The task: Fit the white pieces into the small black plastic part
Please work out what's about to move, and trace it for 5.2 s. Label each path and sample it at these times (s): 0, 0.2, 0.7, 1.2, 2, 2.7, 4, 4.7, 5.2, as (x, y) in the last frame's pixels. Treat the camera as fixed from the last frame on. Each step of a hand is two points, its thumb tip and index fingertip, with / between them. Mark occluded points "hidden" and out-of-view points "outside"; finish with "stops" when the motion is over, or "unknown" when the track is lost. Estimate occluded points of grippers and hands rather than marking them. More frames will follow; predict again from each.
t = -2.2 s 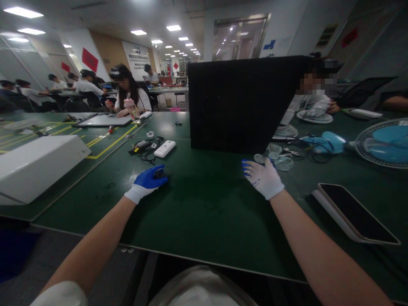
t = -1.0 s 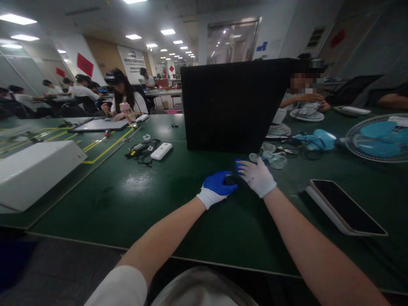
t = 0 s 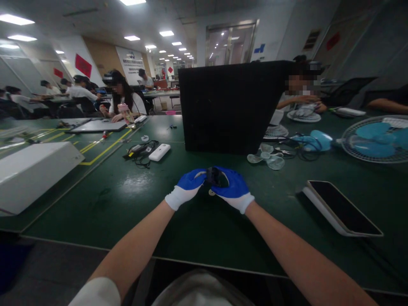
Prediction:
small black plastic housing: (213, 177) (211, 180) (199, 173) (207, 183) (212, 187) stops
flat round white gear: (212, 192) (212, 193) (213, 194) (213, 185) (213, 185) (212, 183) hidden hidden hidden
white gear with shaft: hidden hidden hidden hidden (227, 196) (227, 196) (218, 177) stops
left hand: (205, 178)/(209, 175) (200, 183)/(204, 181) (190, 177)/(193, 176) (200, 185)/(203, 186) (205, 187)/(209, 188) (203, 184)/(207, 185) (204, 185)/(208, 186) stops
right hand: (213, 189)/(214, 170) (212, 189)/(214, 168) (213, 196)/(211, 189) (216, 183)/(214, 184) (216, 184)/(215, 182) (231, 171)/(229, 169) (221, 177)/(219, 176) (247, 161)/(242, 173) (241, 170)/(245, 174)

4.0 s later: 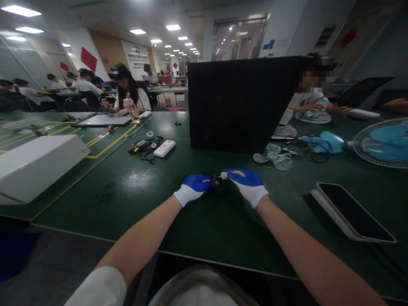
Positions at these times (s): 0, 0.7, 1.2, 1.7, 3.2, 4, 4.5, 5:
small black plastic housing: (216, 183) (217, 184) (217, 182) (217, 183) (149, 173) (144, 178) (153, 172) (168, 174)
white gear with shaft: (224, 175) (221, 177) (221, 177) (222, 177) (150, 166) (147, 179) (161, 180) hidden
left hand: (209, 183)/(212, 184) (209, 182)/(212, 185) (211, 184)/(213, 183) (211, 183)/(212, 184) (143, 175)/(143, 169) (135, 168)/(139, 163) (160, 174)/(153, 159) (174, 178)/(167, 159)
right hand: (227, 175)/(224, 174) (253, 160)/(247, 172) (246, 169)/(250, 173) (246, 169)/(247, 171) stops

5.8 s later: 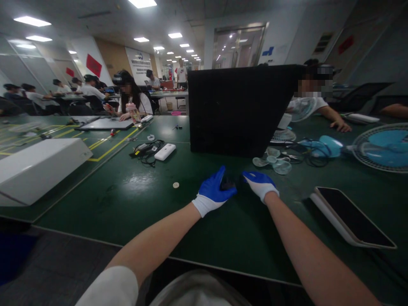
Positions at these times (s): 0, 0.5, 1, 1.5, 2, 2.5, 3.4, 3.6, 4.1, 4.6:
small black plastic housing: (227, 184) (225, 184) (224, 179) (206, 174) (200, 169) (207, 180) (211, 183) (211, 184) (204, 172) (202, 172)
flat round white gear: (176, 185) (176, 185) (176, 185) (176, 185) (207, 189) (212, 181) (212, 182) (210, 179) (204, 172) hidden
white gear with shaft: hidden (219, 197) (219, 197) (219, 197) (219, 197) (219, 197) (219, 197) (219, 197) (219, 197) (207, 180)
left hand: (233, 189)/(222, 166) (212, 188)/(202, 175) (221, 183)/(218, 171) (197, 174)/(199, 173) (191, 171)/(193, 170) (199, 180)/(203, 179) (205, 184)/(208, 183) (206, 186)/(208, 184) (198, 176)/(199, 175) (197, 174)/(198, 173)
right hand: (244, 172)/(246, 175) (238, 181)/(233, 175) (232, 180)/(226, 175) (215, 179)/(216, 168) (207, 190)/(209, 186) (216, 180)/(215, 180) (216, 180)/(215, 176) (216, 182)/(215, 179) (225, 176)/(223, 172) (212, 179)/(211, 177)

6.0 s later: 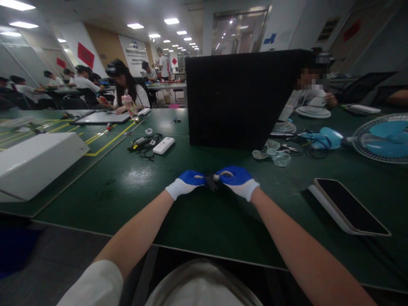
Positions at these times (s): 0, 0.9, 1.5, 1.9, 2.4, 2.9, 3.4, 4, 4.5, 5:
small black plastic housing: (211, 182) (212, 182) (211, 180) (212, 181) (211, 178) (210, 178) (175, 168) (140, 173) (151, 177) (155, 176)
white gear with shaft: (216, 178) (219, 175) (216, 174) (216, 176) (216, 172) (216, 172) (179, 163) (145, 171) (139, 196) (153, 184)
left hand: (206, 182)/(206, 183) (206, 182)/(207, 182) (205, 179)/(207, 179) (206, 181)/(207, 181) (205, 178)/(206, 177) (205, 177)/(206, 177) (171, 171)/(172, 167) (134, 171)/(135, 167) (144, 171)/(141, 160) (152, 183)/(150, 165)
right hand: (221, 176)/(218, 177) (218, 176)/(216, 176) (227, 169)/(224, 167) (221, 174)/(218, 172) (255, 152)/(234, 160) stops

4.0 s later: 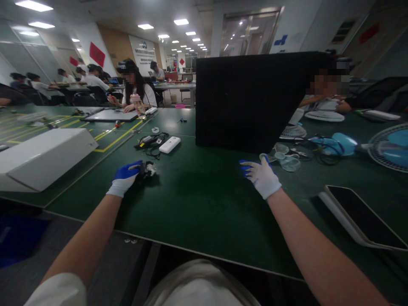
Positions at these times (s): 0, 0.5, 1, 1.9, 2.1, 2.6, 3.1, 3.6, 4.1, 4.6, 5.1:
small black plastic housing: (146, 171) (157, 175) (160, 175) (161, 167) (171, 163) (190, 166) (222, 172) (218, 170) (223, 174) (214, 178) (200, 167)
white gear with shaft: (151, 169) (145, 194) (158, 182) (180, 164) (189, 159) (189, 159) hidden hidden hidden hidden hidden
left hand: (141, 169)/(141, 165) (150, 170)/(148, 158) (157, 182)/(156, 164) (169, 168)/(166, 156) (179, 164)/(176, 153) (198, 168)/(192, 155) (228, 172)/(221, 160) (215, 158)/(214, 156) unknown
right hand: (262, 157)/(241, 163) (262, 157)/(241, 163) (261, 157)/(240, 164) (258, 157)/(239, 165) (257, 157)/(237, 165) (241, 163)/(238, 162) (230, 176)/(226, 169) (230, 176)/(230, 166) (220, 180)/(224, 160) (216, 185)/(218, 164) (214, 194)/(214, 183)

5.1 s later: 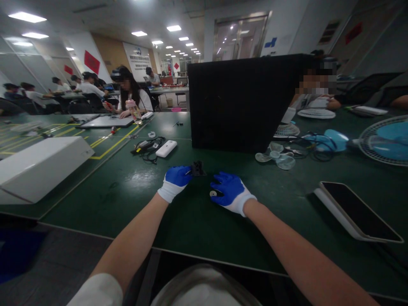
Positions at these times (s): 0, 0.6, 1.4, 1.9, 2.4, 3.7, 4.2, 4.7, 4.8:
small black plastic housing: (197, 169) (205, 178) (211, 184) (211, 184) (215, 187) (214, 186) (216, 189) (213, 183) (213, 182)
flat round white gear: (213, 194) (216, 179) (214, 183) (214, 185) (215, 186) hidden hidden hidden hidden
left hand: (191, 173)/(191, 173) (197, 182)/(197, 184) (204, 186)/(208, 188) (205, 187)/(209, 188) (208, 188)/(210, 190) (207, 187)/(209, 188) (210, 191)/(211, 192) (207, 185)/(209, 185) (206, 183)/(208, 184)
right hand: (212, 196)/(211, 185) (219, 177)/(216, 177) (217, 180)/(220, 185) (217, 183)/(218, 179) (229, 173)/(226, 166) (225, 173)/(220, 174) (219, 179)/(216, 180) (274, 155)/(243, 160) (277, 155)/(248, 159)

